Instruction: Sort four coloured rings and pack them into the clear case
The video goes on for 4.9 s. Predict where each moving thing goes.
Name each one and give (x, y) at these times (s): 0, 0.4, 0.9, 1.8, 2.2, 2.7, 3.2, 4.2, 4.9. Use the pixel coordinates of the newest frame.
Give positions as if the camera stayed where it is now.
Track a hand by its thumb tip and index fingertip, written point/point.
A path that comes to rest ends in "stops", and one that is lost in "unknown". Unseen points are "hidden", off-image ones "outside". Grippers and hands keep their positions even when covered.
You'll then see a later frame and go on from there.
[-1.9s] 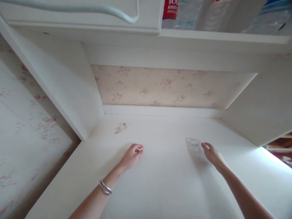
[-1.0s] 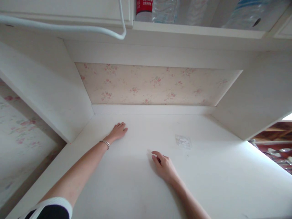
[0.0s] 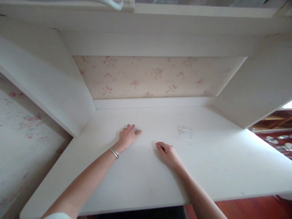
bunch of small coloured rings: (136, 130) (144, 131) (140, 133) (136, 131) (138, 134) (139, 134) stops
left hand: (141, 131)/(135, 128) (143, 130)/(143, 131) (133, 130)/(135, 131) (134, 140)/(137, 136) (135, 141)/(139, 137) (135, 141)/(139, 136) (136, 140)/(139, 137) (135, 140)/(138, 137) (137, 143)/(139, 139)
right hand: (159, 145)/(155, 146) (159, 145)/(156, 147) (157, 150)/(155, 148) (137, 135)/(135, 133) (142, 136)/(141, 137) (146, 138)/(144, 135) (144, 139)/(143, 134) (147, 137)/(146, 137) (146, 138)/(146, 143)

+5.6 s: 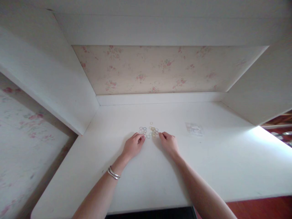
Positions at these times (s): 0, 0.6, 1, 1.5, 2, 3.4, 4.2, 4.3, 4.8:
small green ring: hidden (149, 137) (144, 143) (137, 152) (139, 153) (139, 153) hidden hidden hidden
left hand: (144, 138)/(145, 138) (141, 133)/(142, 134) (139, 134)/(141, 135) (139, 133)/(141, 134) (143, 138)/(145, 138) (139, 154)/(140, 156) (138, 153)/(140, 155) (139, 154)/(140, 154) (138, 154)/(140, 157)
right hand: (160, 133)/(159, 139) (151, 140)/(149, 140) (149, 142)/(148, 144) (139, 155)/(138, 158) (160, 141)/(157, 141) (158, 142)/(155, 143) (153, 134)/(152, 134) (154, 135)/(152, 136) (153, 137)/(152, 138)

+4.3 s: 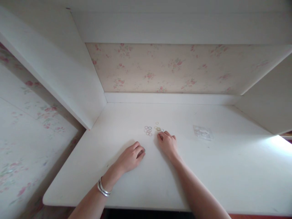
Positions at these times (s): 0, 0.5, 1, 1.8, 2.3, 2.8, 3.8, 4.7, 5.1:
small green ring: (158, 134) (158, 135) (147, 149) (143, 151) stops
small yellow ring: hidden hidden (161, 138) (161, 138) (161, 138) (162, 139) (149, 150) stops
left hand: (144, 153)/(145, 153) (144, 153)/(144, 156) (139, 148)/(141, 150) (139, 148)/(142, 149) (140, 147)/(142, 148) (139, 147)/(141, 148) (139, 147)/(141, 149) (157, 129)/(156, 130) (155, 133)/(155, 134)
right hand: (160, 135)/(158, 136) (159, 137)/(157, 138) (149, 150)/(147, 151) (144, 154)/(143, 154) (147, 151)/(145, 151) (164, 141)/(161, 140) (151, 151)/(148, 153) (169, 140)/(164, 142) (168, 141)/(164, 142)

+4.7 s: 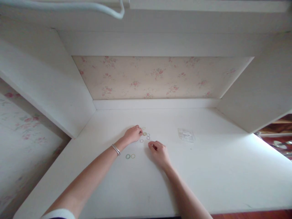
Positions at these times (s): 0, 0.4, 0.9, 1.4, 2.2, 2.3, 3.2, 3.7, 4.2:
left hand: (142, 132)/(142, 134) (138, 137)/(139, 138) (132, 155)/(134, 156) (133, 156)/(134, 158) (130, 153)/(130, 152) (122, 147)/(124, 148) (119, 145)/(120, 148) (128, 158)/(128, 156) (129, 157)/(130, 157)
right hand: (151, 143)/(148, 145) (150, 144)/(147, 145) (150, 144)/(147, 145) (149, 144)/(147, 145) (147, 136)/(144, 134) (146, 135)/(144, 136) (135, 158)/(132, 157) stops

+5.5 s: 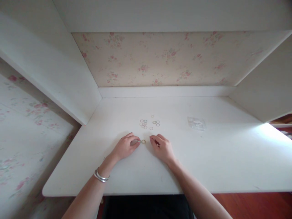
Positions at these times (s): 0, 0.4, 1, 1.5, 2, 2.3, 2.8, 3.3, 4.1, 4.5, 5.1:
small yellow ring: (152, 116) (152, 116) (152, 116) (152, 116) (152, 116) (152, 116) (152, 116) (152, 116) (152, 117) (148, 126) (144, 141)
left hand: (139, 142)/(140, 142) (151, 127)/(152, 128) (153, 123)/(154, 125) (153, 123)/(153, 124) (152, 121)/(153, 123) (147, 131)/(148, 131) (143, 143)/(144, 143) (142, 141)/(143, 141) (132, 130)/(134, 131) stops
right hand: (153, 139)/(149, 139) (163, 132)/(160, 132) (162, 132)/(157, 132) (160, 133)/(157, 133) (160, 133)/(156, 134) (160, 133)/(156, 133) (159, 133)/(156, 134) (158, 134)/(155, 134) (154, 117)/(152, 119) (148, 127)/(147, 128) (147, 144)/(142, 143)

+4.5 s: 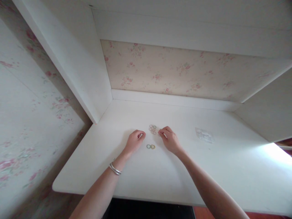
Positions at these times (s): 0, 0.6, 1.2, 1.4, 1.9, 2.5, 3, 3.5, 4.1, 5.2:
small yellow ring: (159, 132) (154, 146) (153, 146) (153, 146) (153, 146) (153, 146) (153, 146) (153, 146) (153, 146) hidden
small pink ring: (160, 134) (160, 134) (160, 135) (160, 138) (159, 147) (157, 147) (157, 147) (157, 147) (158, 147) hidden
left hand: (145, 134)/(146, 135) (145, 135)/(146, 135) (146, 135)/(146, 136) (146, 136)/(146, 136) (146, 136)/(147, 137) (147, 137)/(148, 138) (155, 134)/(156, 134) (154, 134)/(154, 133) (155, 136)/(156, 135) (161, 147)/(160, 150)
right hand: (161, 132)/(158, 133) (158, 149)/(153, 148) (163, 139)/(161, 135) (162, 139)/(161, 140) (162, 146)/(159, 147) (167, 143)/(164, 144) (169, 140)/(166, 141) (168, 141)/(165, 142) (164, 148)/(161, 148) (169, 142)/(165, 142)

